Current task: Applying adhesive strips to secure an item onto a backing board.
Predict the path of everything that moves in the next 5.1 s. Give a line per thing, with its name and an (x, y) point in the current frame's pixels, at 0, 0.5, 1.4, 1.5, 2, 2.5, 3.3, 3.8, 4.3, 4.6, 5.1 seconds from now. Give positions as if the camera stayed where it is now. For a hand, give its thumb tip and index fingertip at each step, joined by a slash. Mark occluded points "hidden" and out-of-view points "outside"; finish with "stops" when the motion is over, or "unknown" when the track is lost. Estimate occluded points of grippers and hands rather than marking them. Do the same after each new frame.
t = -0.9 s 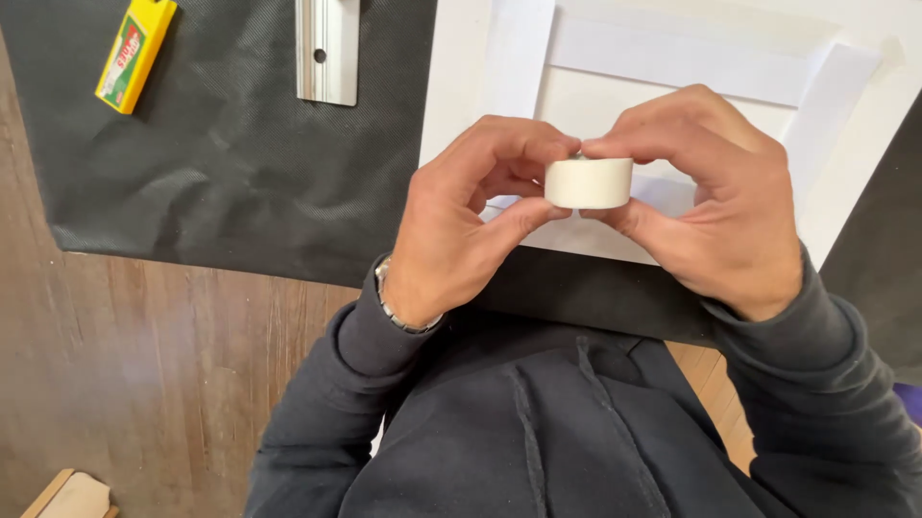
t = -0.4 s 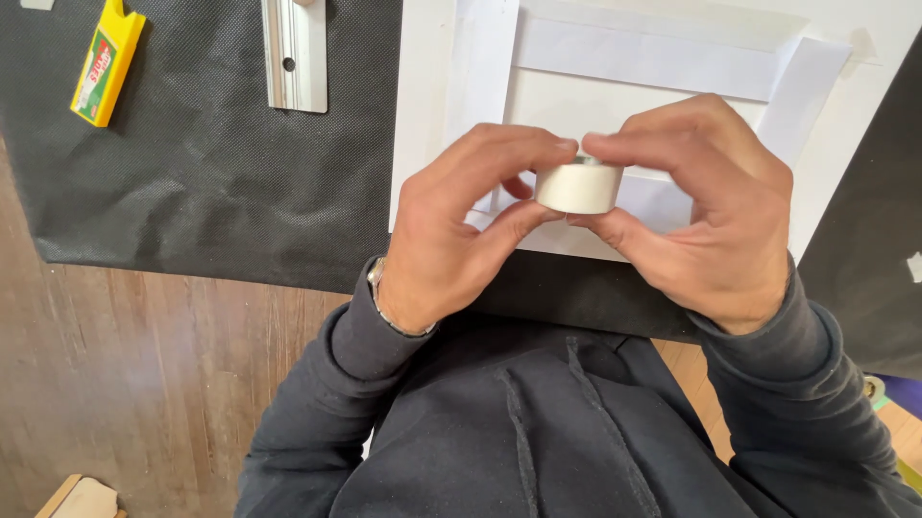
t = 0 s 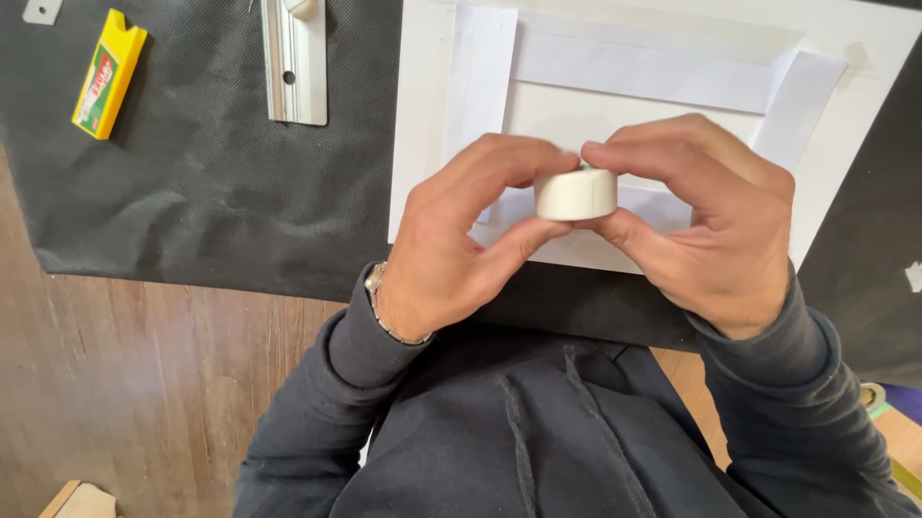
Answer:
white tape roll: (575, 194) (564, 181) (570, 193) (571, 193) (575, 199) (577, 212) (625, 167) (612, 136) (615, 70) (640, 42) outside
yellow and black utility knife: hidden hidden hidden hidden hidden hidden outside outside outside (871, 87) (888, 39)
white tape strip: hidden hidden hidden hidden hidden hidden (729, 76) (714, 9) outside outside outside
left hand: (562, 218)/(557, 167) (551, 208)/(550, 194) (543, 224)/(554, 206) (542, 222)/(554, 207) (553, 236)/(565, 223) (558, 256)/(581, 251) (657, 154)/(728, 105) (640, 90)/outside (639, 26)/outside (634, 4)/outside outside
right hand: (585, 211)/(601, 147) (589, 228)/(627, 173) (588, 241)/(627, 236) (589, 237)/(634, 232) (603, 243)/(630, 209) (609, 255)/(629, 242) outside outside (854, 139)/(900, 62) (811, 103)/(842, 19) (824, 63)/outside

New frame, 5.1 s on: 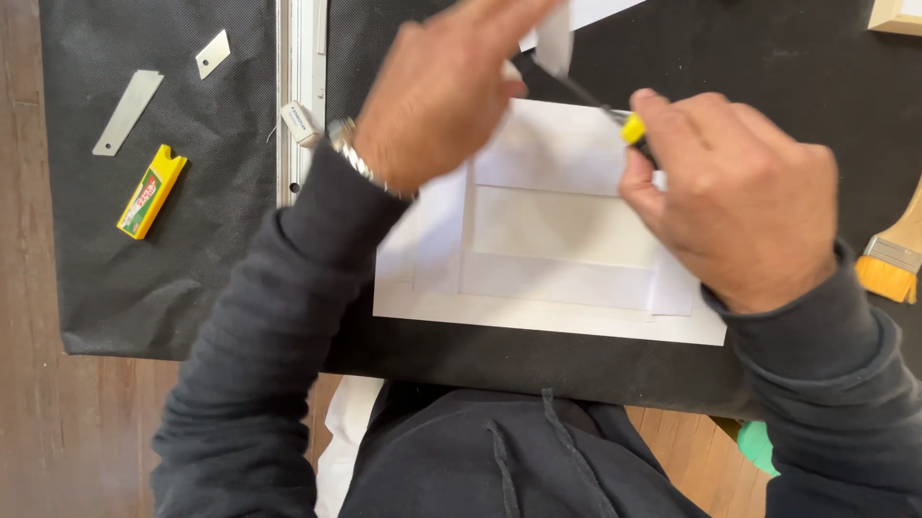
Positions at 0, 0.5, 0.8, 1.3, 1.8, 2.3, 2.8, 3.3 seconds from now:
white tape roll: (510, 75) (459, 36) hidden hidden hidden hidden (432, 60) hidden
yellow and black utility knife: (634, 129) (757, 144) (700, 170) (639, 150) (619, 135) (746, 72) (806, 106) hidden
white tape strip: (553, 40) (530, 31) (514, 25) (542, 39) (552, 44) (552, 35) (563, 81) hidden
small white tape piece: hidden hidden hidden hidden hidden (539, 103) (553, 156) (547, 157)
left hand: (515, 88)/outside (493, 51)/(486, 9) (493, 44)/(511, 18) (491, 52)/(557, 4) (508, 61)/(560, 12) (522, 89)/(550, 8) (532, 137)/(559, 47) (465, 149)/(467, 89)
right hand: (638, 147)/(636, 101) (758, 162)/(776, 126) (700, 181)/(708, 135) (634, 168)/(641, 112) (618, 151)/(625, 99) (759, 122)/(752, 86) (656, 148)/(672, 117) (557, 163)/(571, 152)

